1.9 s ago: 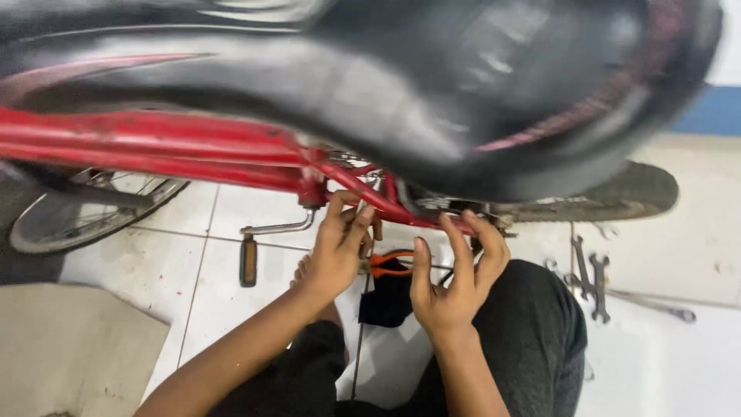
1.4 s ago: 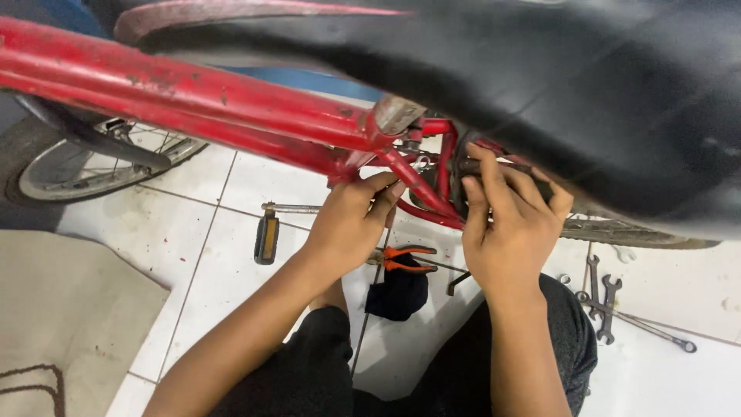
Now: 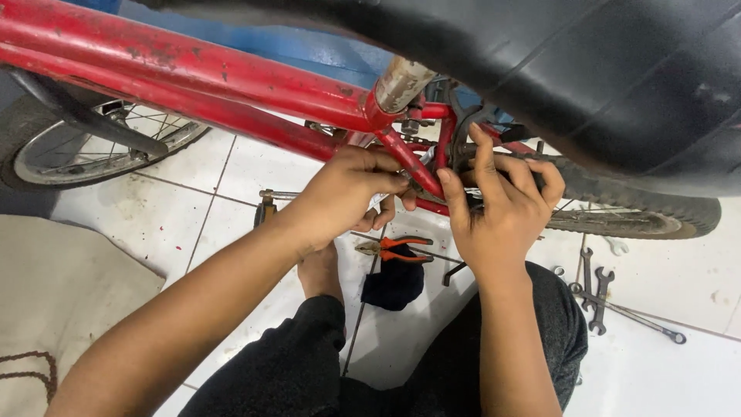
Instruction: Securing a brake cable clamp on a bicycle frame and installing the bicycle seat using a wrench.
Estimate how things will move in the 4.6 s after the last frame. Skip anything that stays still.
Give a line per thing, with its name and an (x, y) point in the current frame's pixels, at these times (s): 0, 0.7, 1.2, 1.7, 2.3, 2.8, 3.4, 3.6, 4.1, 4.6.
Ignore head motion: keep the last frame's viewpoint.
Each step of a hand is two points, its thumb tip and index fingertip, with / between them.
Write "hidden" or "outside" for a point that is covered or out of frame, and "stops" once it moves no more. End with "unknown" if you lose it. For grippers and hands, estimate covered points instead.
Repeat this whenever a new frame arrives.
small silver open-end wrench: (405, 171) (424, 196) (441, 204) (418, 189) (398, 169) (377, 183) (369, 190) (373, 186) (372, 179) (378, 182)
left hand: (400, 186)/(413, 193) (434, 207)/(444, 170) (454, 212)/(462, 178) (419, 186)/(434, 201) (396, 167)/(394, 178) (395, 172)/(394, 178) (391, 175)/(397, 171) (392, 172)/(397, 170) (381, 168)/(391, 173) (388, 185)/(403, 176)
right hand: (443, 164)/(475, 130) (463, 164)/(482, 129) (467, 163)/(484, 127) stops

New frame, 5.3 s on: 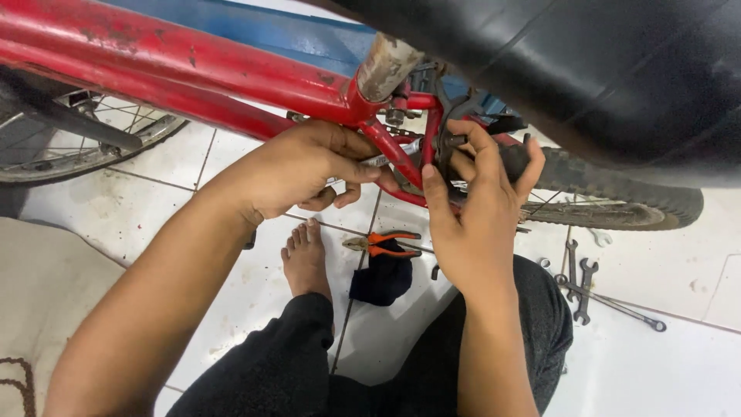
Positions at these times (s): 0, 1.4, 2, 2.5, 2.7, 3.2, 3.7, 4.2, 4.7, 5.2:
small silver open-end wrench: (373, 163) (363, 161) (377, 165) (379, 182) (388, 188) (401, 198) (410, 202) (419, 199) (415, 195) (402, 181)
left hand: (374, 171)/(387, 179) (385, 139)/(389, 215) (417, 202)/(403, 221) (430, 202)/(413, 213) (433, 207)/(420, 216) (437, 217)/(439, 213) (444, 215)/(422, 161) (449, 214)/(423, 145) (427, 204)/(415, 150) (405, 188)/(408, 165)
right hand: (431, 166)/(452, 123) (447, 161)/(461, 125) (440, 161)/(467, 122) (460, 160)/(467, 110) (465, 158)/(473, 110) (465, 162)/(464, 119) (471, 166)/(473, 117) (475, 171)/(467, 130) (465, 168)/(467, 125) (458, 167)/(468, 124)

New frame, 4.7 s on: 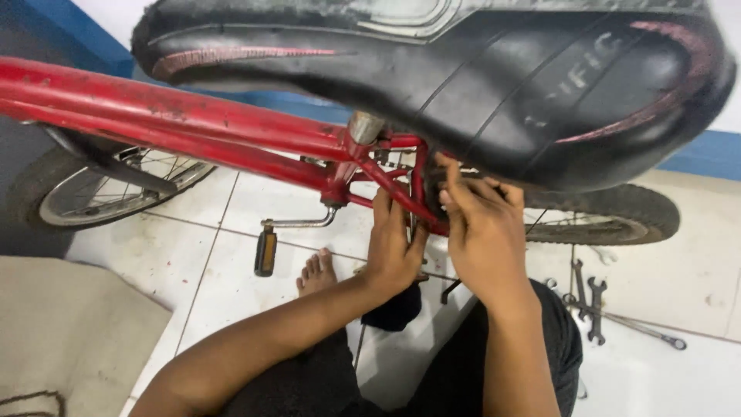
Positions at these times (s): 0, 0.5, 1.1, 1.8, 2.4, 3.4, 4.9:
small silver open-end wrench: (412, 222) (399, 210) (369, 194) (354, 216) (392, 207) (388, 219) (398, 214)
left hand: (424, 230)/(410, 183) (401, 216)/(404, 197) (369, 201)/(376, 191) (378, 211)/(385, 202) (391, 217)/(404, 221) (407, 243)/(405, 207) (404, 220)/(421, 207)
right hand: (445, 195)/(443, 161) (440, 195)/(445, 160) (438, 197)/(446, 161) (425, 219)/(448, 155) (409, 220)/(435, 158) (432, 220)/(452, 157) (440, 227)/(452, 161)

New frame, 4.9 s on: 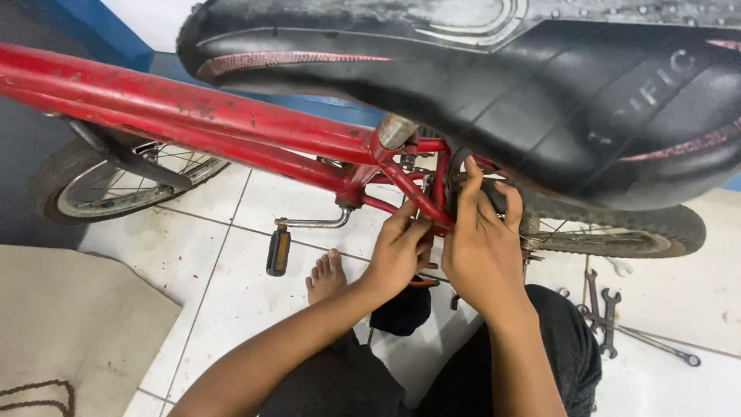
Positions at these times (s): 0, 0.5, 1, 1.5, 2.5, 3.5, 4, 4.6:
small silver open-end wrench: (416, 212) (383, 215) (378, 214) (409, 203) (425, 222) (413, 210) stops
left hand: (422, 218)/(439, 206) (397, 195)/(403, 202) (409, 199)/(411, 198) (412, 218)/(418, 219) (432, 230)/(439, 205) (425, 212)/(432, 205) (414, 222)/(424, 207) (424, 225)/(422, 199)

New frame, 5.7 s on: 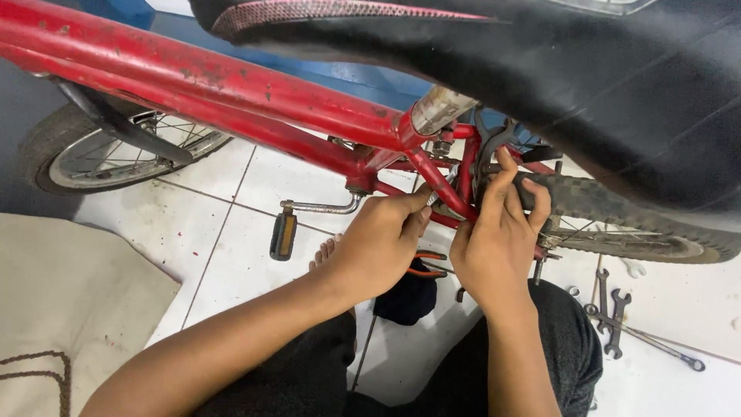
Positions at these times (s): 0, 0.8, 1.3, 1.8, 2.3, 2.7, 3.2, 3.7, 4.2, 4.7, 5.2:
small silver open-end wrench: (432, 200) (422, 199) (423, 202) (428, 201) (439, 210) (437, 217) (443, 219) (382, 183) (416, 183) (418, 195) (397, 232)
left hand: (424, 210)/(433, 206) (428, 208)/(433, 224) (424, 210)/(432, 212) (426, 212)/(434, 209) (434, 219)/(443, 200) (441, 223)/(440, 190) (449, 223)/(446, 190) (386, 192)/(396, 182) (407, 192)/(418, 186) (415, 201)/(432, 205) (438, 195)/(434, 205)

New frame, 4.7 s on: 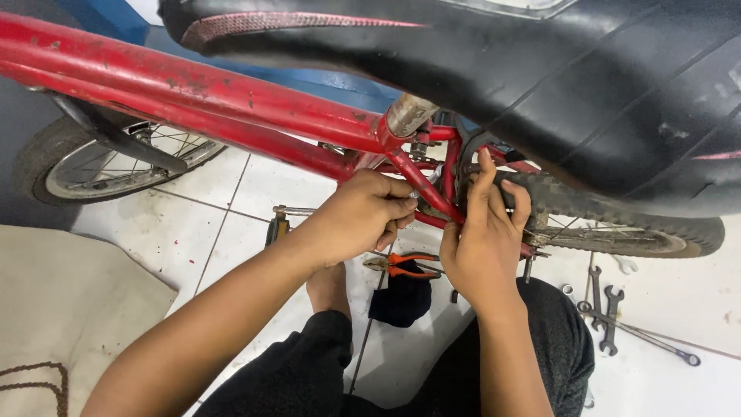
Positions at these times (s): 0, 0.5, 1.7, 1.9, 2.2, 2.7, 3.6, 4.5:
small silver open-end wrench: (411, 198) (391, 234) (415, 203) (413, 200) (416, 194) (400, 215) (416, 205) (435, 195)
left hand: (408, 204)/(425, 207) (429, 197)/(427, 207) (443, 200)/(428, 228) (441, 195)/(437, 219) (441, 194)/(437, 217) (440, 186)/(426, 216) (441, 195)/(432, 219) (442, 208)/(450, 192)
right hand: (462, 219)/(494, 156) (461, 219)/(493, 159) (472, 177)/(450, 164) (464, 181)/(439, 170) (464, 168)/(439, 161) (460, 170)/(438, 162) (460, 167)/(441, 159) (467, 181)/(460, 173)

